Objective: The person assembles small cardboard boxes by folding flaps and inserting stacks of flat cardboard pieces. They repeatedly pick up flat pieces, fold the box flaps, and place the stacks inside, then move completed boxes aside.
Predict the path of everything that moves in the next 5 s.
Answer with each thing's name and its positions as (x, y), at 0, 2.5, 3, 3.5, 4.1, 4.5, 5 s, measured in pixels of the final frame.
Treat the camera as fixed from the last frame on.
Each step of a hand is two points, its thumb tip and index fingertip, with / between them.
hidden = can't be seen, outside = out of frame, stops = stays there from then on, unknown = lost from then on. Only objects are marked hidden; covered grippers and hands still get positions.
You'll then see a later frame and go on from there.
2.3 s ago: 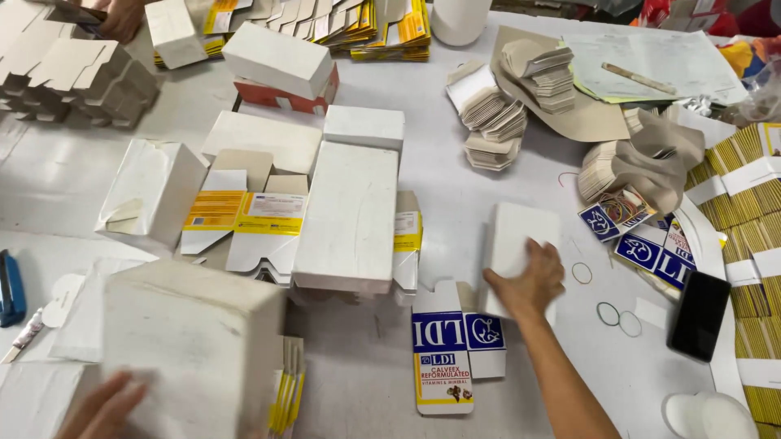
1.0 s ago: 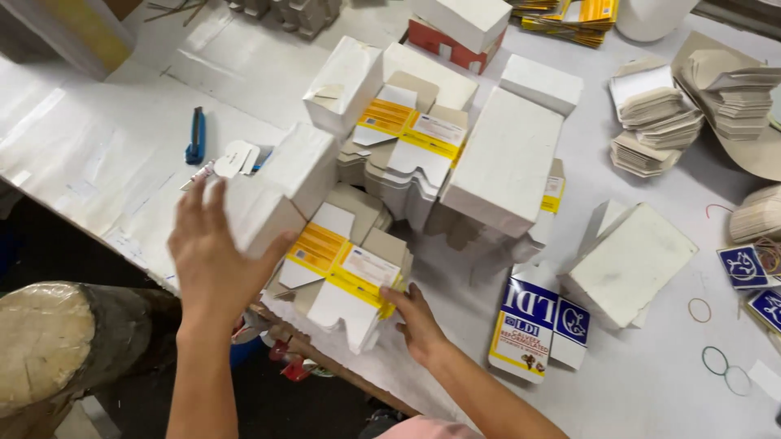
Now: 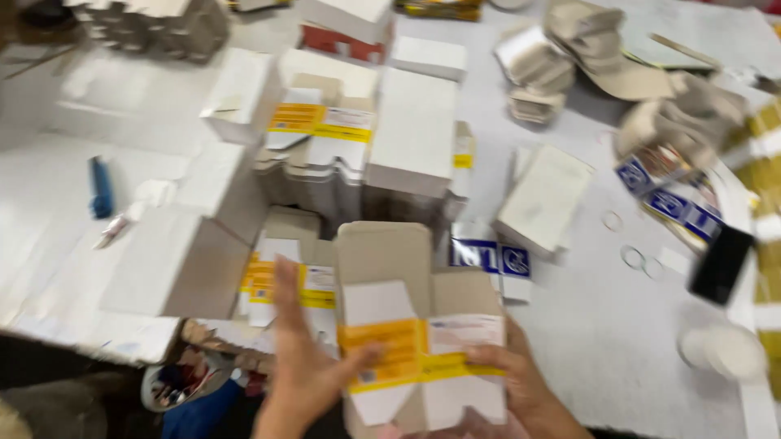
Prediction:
stack of flat yellow-striped cartons: (421, 341) outside outside outside outside outside outside
black smartphone: (720, 263) (693, 254) (741, 252) (720, 263) stops
left hand: (375, 345)/(282, 264) (764, 266)/(769, 232) outside outside outside outside outside
right hand: (472, 354)/(462, 309) outside outside outside outside outside outside

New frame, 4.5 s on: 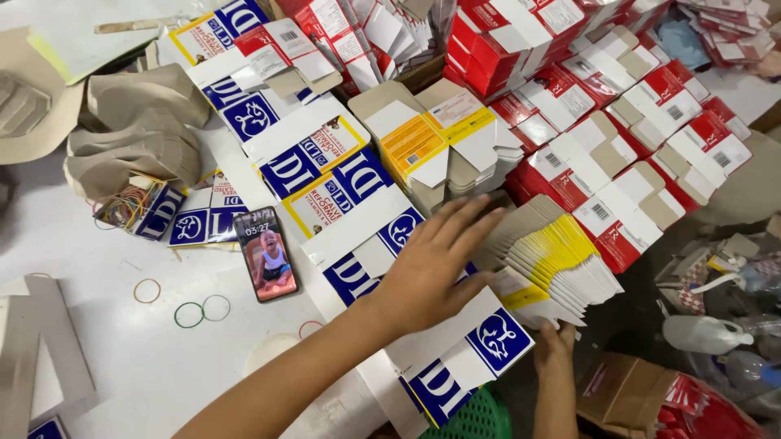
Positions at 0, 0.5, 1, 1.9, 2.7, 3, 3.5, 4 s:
left hand: (488, 279)/(497, 210) outside/(162, 429) outside outside outside outside outside outside
right hand: (534, 319)/(552, 293) (588, 346)/(568, 298) unknown

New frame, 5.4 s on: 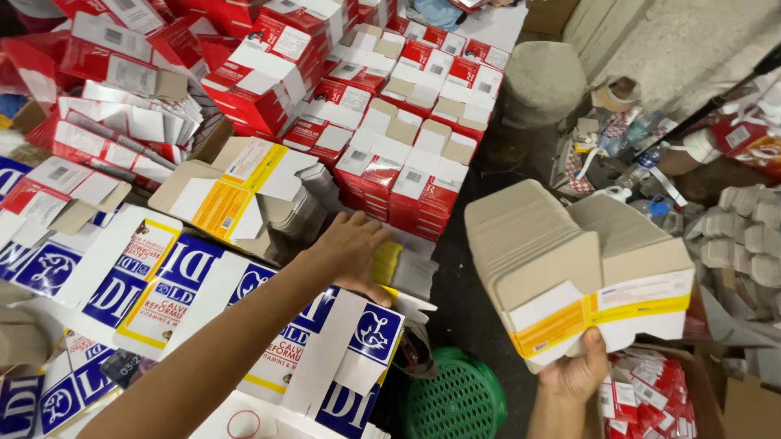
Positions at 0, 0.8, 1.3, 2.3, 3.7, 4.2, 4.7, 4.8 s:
stack of flat yellow-striped cartons: (397, 262) (392, 278) (389, 289) (371, 284) (371, 284) (371, 284) hidden hidden
stack of flat yellow-striped cartons: (583, 278) (386, 241) (401, 235) (409, 225) (382, 260) (380, 237) hidden hidden
left hand: (382, 309)/(387, 229) (361, 270)/(362, 239) (365, 273)/(359, 266) (364, 263)/(383, 221) (418, 257)/(401, 199) outside outside outside
right hand: (592, 332)/(596, 299) (432, 265)/(459, 238) (443, 281)/(448, 254) (436, 262)/(458, 228) (453, 249)/(435, 231) (420, 291)/(377, 257) outside outside

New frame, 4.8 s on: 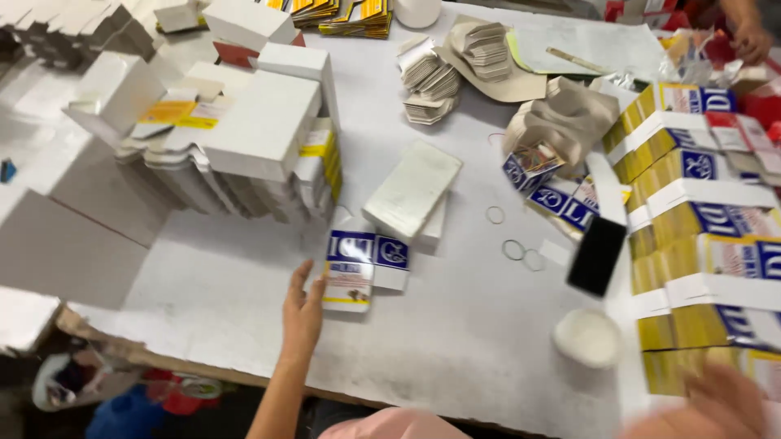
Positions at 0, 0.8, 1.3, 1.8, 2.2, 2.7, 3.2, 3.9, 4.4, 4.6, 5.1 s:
scuffed white wrapped block: (412, 189) (412, 189) (412, 189) (425, 196) (490, 237) (496, 224) stops
flat blue LDI carton: (362, 262) (370, 272) (367, 294) (347, 301) (258, 320) (272, 309) (272, 309) (272, 309) (272, 309) (272, 309) hidden
large white wrapped block: (261, 123) (261, 123) (261, 123) (261, 123) (261, 123) (279, 122) (267, 120) (185, 301) (128, 223) (104, 214) (104, 214)
thick uneven stack of yellow-striped cartons: (174, 124) (174, 124) (174, 124) (174, 124) (174, 124) (174, 124) (174, 124) (181, 90) (223, 127) (214, 119) (215, 105)
left hand: (325, 281)/(314, 263) (329, 274)/(326, 263) (339, 291)/(340, 286) (313, 294)/(314, 291) (213, 312)/(208, 299) (298, 117)/(250, 70) (256, 122)/(216, 77) (175, 326)/(162, 303) (149, 224)/(133, 211) (158, 102)/(144, 81) (193, 108)/(185, 96)
right hand: (638, 372)/(626, 334) (390, 265)/(415, 257) (415, 250)/(439, 236) (399, 204)/(454, 181) (450, 249)/(487, 216) (316, 162)/(338, 140) (315, 164)/(339, 141) (209, 73)/(216, 65) (235, 104)/(246, 99) (224, 110)/(228, 109) (223, 66)/(232, 62)

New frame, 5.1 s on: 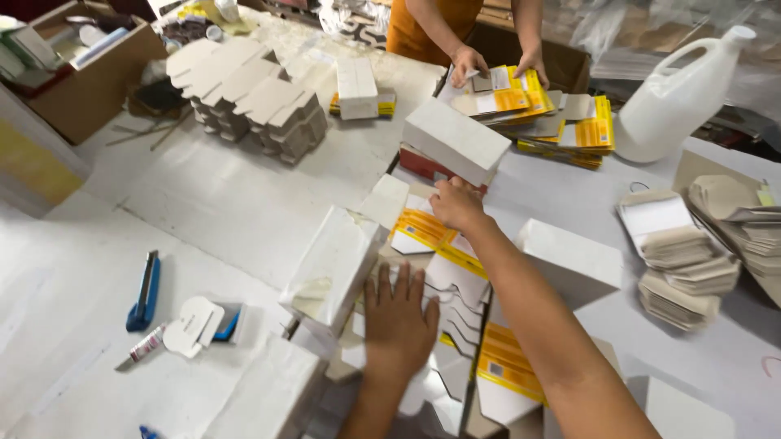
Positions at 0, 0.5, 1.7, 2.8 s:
thick uneven stack of yellow-striped cartons: (433, 268) (430, 271) (413, 359) (419, 365)
left hand: (435, 300)/(418, 270) (429, 298)/(413, 276) (400, 418)/(393, 391) (459, 367)/(430, 315)
right hand: (433, 198)/(438, 189) (406, 192)/(431, 191) (402, 240)/(415, 258) (468, 262)/(463, 234)

